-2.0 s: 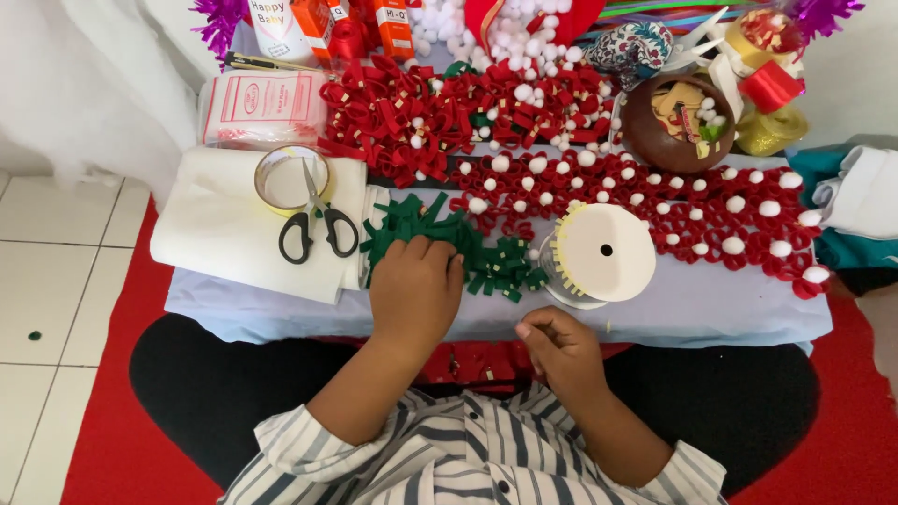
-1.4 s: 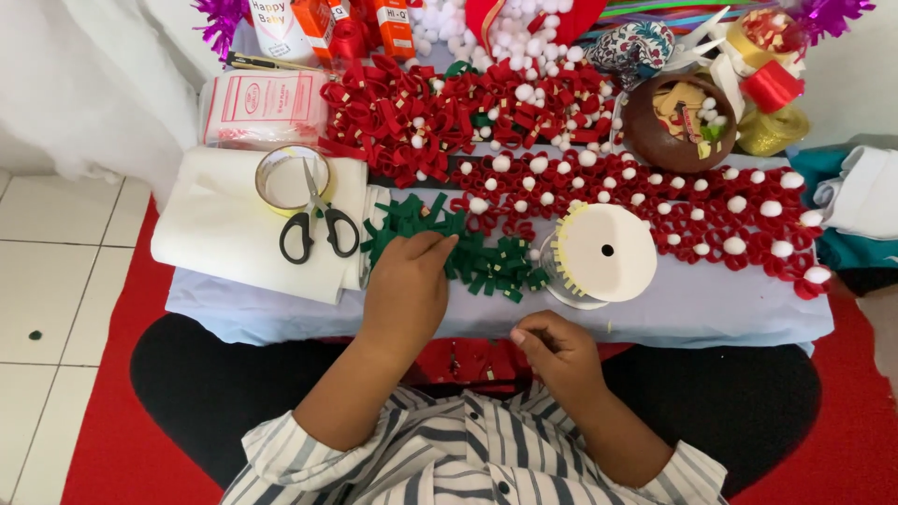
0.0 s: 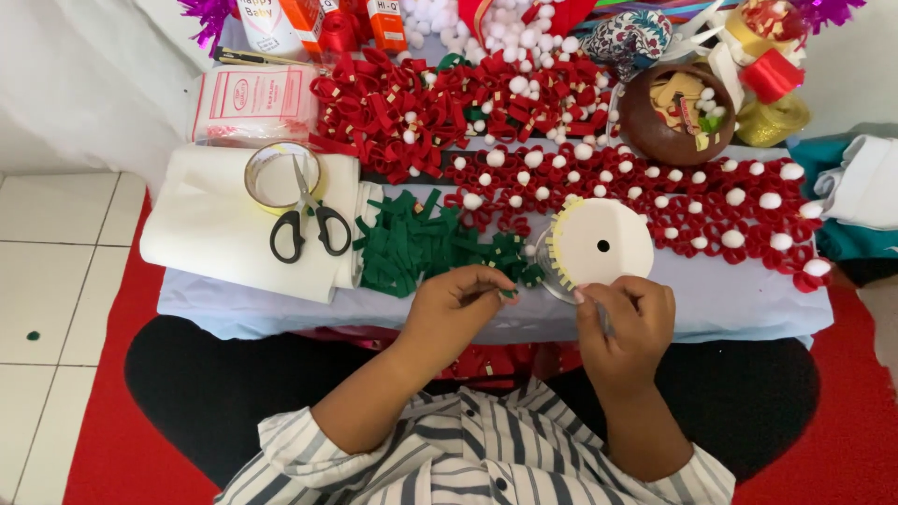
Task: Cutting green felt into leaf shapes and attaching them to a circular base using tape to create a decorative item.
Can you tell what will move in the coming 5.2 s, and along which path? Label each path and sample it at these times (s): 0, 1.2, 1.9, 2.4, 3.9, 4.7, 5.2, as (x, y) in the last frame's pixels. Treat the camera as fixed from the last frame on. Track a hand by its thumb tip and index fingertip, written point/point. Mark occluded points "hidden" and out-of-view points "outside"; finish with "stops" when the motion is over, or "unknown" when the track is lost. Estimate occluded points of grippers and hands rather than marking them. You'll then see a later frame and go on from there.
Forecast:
green felt strip: (507, 295) (524, 307) (526, 318) (524, 316) (527, 307) (523, 311) hidden
left hand: (494, 297)/(513, 287) (525, 305)/(522, 294) (529, 307)/(529, 293) (527, 309)/(521, 284) (531, 318)/(532, 288) (528, 319)/(538, 289) (515, 315)/(519, 301)
right hand: (583, 284)/(581, 293) (542, 322)/(530, 319) (542, 322)/(533, 320) (536, 320)/(525, 317) (543, 307)/(538, 305) (534, 317)/(535, 315) (515, 323)/(518, 323)

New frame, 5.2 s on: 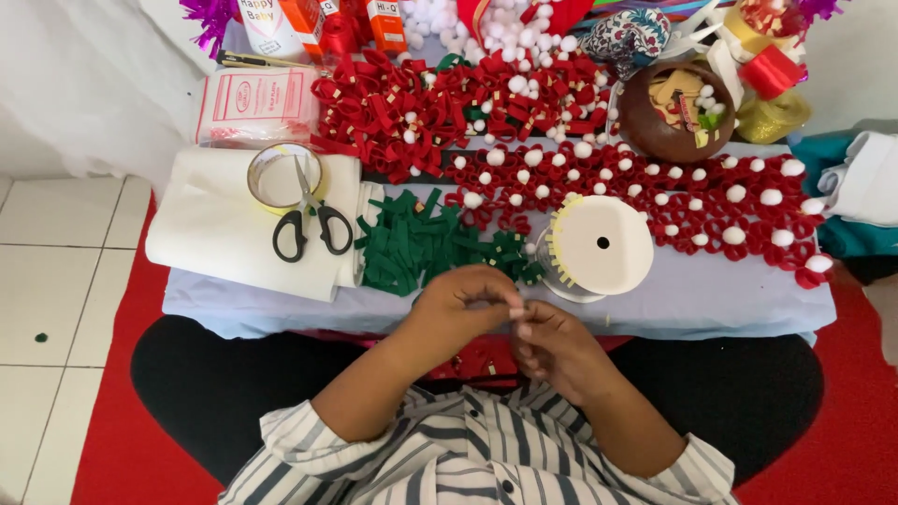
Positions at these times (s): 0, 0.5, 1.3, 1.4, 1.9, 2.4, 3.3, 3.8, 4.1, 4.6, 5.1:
left hand: (515, 315)/(519, 301) (513, 256)/(530, 250) (447, 236)/(445, 229) (444, 235)/(443, 220) (517, 314)/(524, 331) (512, 306)/(524, 315) (517, 304)/(520, 303) (521, 306)/(522, 298) (520, 308)/(520, 300) (517, 307)/(519, 302) (506, 303)/(515, 299)
right hand: (516, 323)/(520, 323) (477, 372)/(476, 365) (487, 376)/(480, 362) (487, 374)/(480, 361) (551, 317)/(533, 295) (536, 312)/(533, 308) (552, 299)/(535, 301) (536, 306)/(535, 301) (576, 298)/(566, 291) (577, 288)/(570, 292) (564, 287)/(584, 324)

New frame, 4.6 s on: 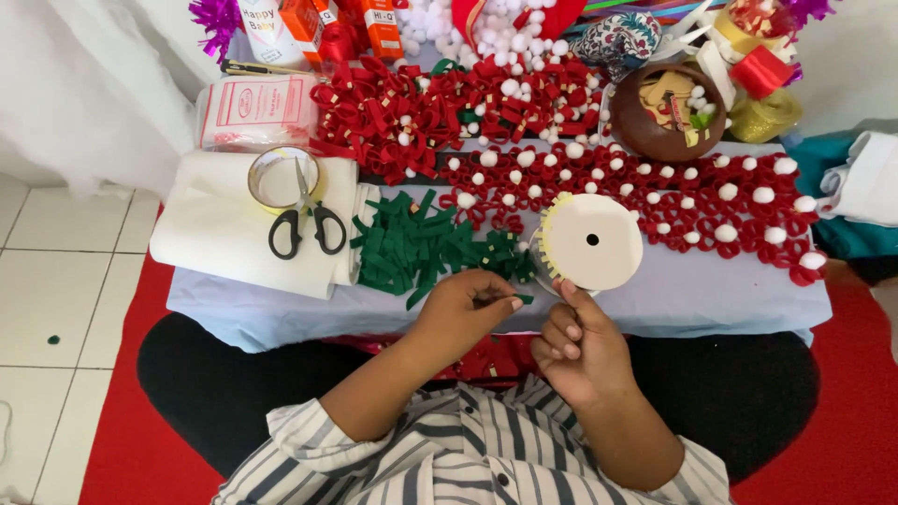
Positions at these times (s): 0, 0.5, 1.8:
right hand: (569, 283)/(561, 287) (555, 283)/(575, 318) (528, 320)/(522, 328)

